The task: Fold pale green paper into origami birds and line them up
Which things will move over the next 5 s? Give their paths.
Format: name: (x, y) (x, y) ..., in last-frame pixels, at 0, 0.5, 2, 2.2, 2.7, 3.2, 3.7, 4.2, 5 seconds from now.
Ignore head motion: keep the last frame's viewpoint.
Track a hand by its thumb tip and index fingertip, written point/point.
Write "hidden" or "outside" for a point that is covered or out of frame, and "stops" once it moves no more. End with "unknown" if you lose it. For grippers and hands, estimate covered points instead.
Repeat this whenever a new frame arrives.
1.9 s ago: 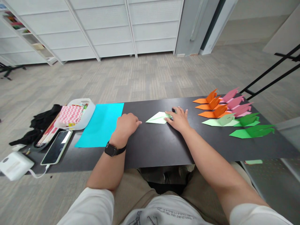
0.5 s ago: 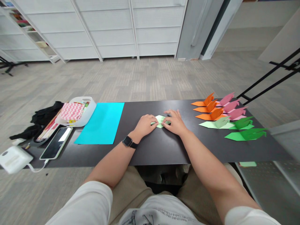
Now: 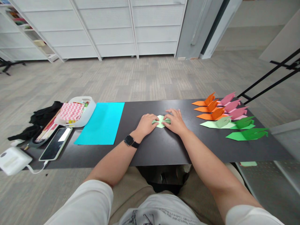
right hand: (163, 123)/(164, 121) (163, 123)/(162, 119) (166, 120)/(164, 119) (166, 122)/(164, 120) (170, 123)/(162, 120) (168, 124)/(162, 120) (167, 124)/(163, 121) (164, 123)/(164, 124) (164, 122)/(162, 118)

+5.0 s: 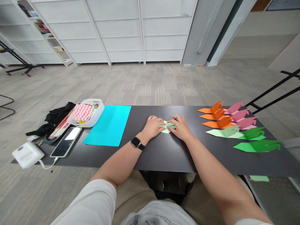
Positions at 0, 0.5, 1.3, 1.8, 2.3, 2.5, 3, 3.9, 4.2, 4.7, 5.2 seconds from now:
left hand: (165, 128)/(166, 126) (166, 129)/(164, 126) (165, 129)/(164, 126) (158, 129)/(160, 121) (164, 131)/(165, 129) (163, 128)/(164, 129) (162, 124)/(162, 125) (165, 128)/(165, 124) (166, 135)/(166, 130) (165, 129)/(165, 127) (163, 127)/(163, 128)
right hand: (168, 127)/(167, 123) (168, 127)/(167, 125) (168, 127)/(166, 124) (168, 127)/(167, 124) (169, 127)/(167, 124) (170, 126)/(167, 124) (172, 126)/(170, 125) (171, 124)/(172, 125) (172, 122)/(172, 121) (169, 129)/(168, 128) (169, 127)/(170, 128)

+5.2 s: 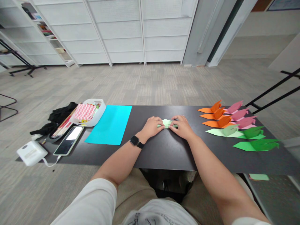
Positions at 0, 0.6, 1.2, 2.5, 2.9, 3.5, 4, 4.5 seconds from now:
left hand: (164, 127)/(164, 127) (164, 127)/(164, 126) (165, 126)/(165, 126) (161, 126)/(165, 122) (165, 129)/(167, 127) (167, 131)/(170, 129) (166, 129)/(167, 127) (165, 126)/(165, 126)

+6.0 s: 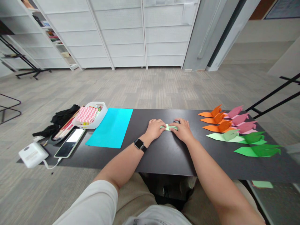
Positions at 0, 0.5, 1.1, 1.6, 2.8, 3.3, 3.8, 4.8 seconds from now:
right hand: (171, 129)/(169, 125) (171, 129)/(169, 125) (172, 129)/(169, 125) (173, 128)/(169, 125) (171, 130)/(169, 126) (170, 132)/(168, 131) (171, 132)/(170, 133) (170, 130)/(169, 130)

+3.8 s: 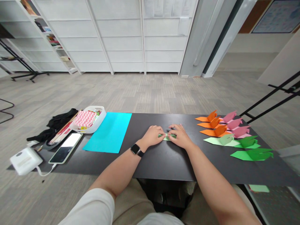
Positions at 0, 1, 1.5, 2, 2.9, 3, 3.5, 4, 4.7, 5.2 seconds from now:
pale green folded paper: (166, 136) (166, 136) (166, 136) (167, 136) (166, 123) (165, 121) (168, 126) (168, 127) (170, 129) (167, 132)
left hand: (165, 136)/(165, 137) (165, 136)/(165, 134) (165, 138)/(164, 137) (165, 138)/(164, 137) (161, 127)/(161, 127) (160, 125)/(160, 125) (165, 130)/(165, 129) (165, 130)/(165, 129) (166, 131)/(168, 131) (167, 130)/(164, 132)
right hand: (169, 136)/(168, 137) (168, 134)/(167, 134) (168, 139)/(168, 138) (169, 134)/(168, 133) (175, 125)/(177, 119) (175, 126)/(179, 119) (169, 130)/(168, 128) (169, 131)/(168, 129) (170, 131)/(169, 125) (170, 130)/(171, 132)

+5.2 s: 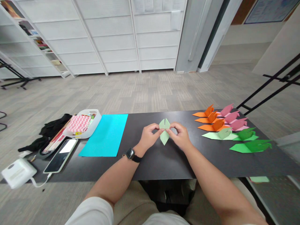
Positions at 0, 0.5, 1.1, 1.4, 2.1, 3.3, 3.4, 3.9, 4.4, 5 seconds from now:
pale green folded paper: (165, 131) (164, 129) (164, 135) stops
left hand: (164, 129)/(161, 132) (161, 127)/(158, 121) (161, 134)/(162, 134) (162, 134)/(163, 134) (161, 138)/(165, 135) (161, 135)/(163, 135) (162, 135)/(162, 135) (163, 138)/(161, 136) (163, 135)/(161, 135) (162, 134)/(161, 131)
right hand: (167, 129)/(168, 130) (166, 128)/(168, 121) (167, 132)/(164, 128) (167, 133)/(166, 131) (170, 134)/(164, 134) (170, 135)/(165, 134) (168, 136)/(165, 133) (166, 135)/(167, 136) (166, 135)/(168, 136) (166, 133)/(165, 130)

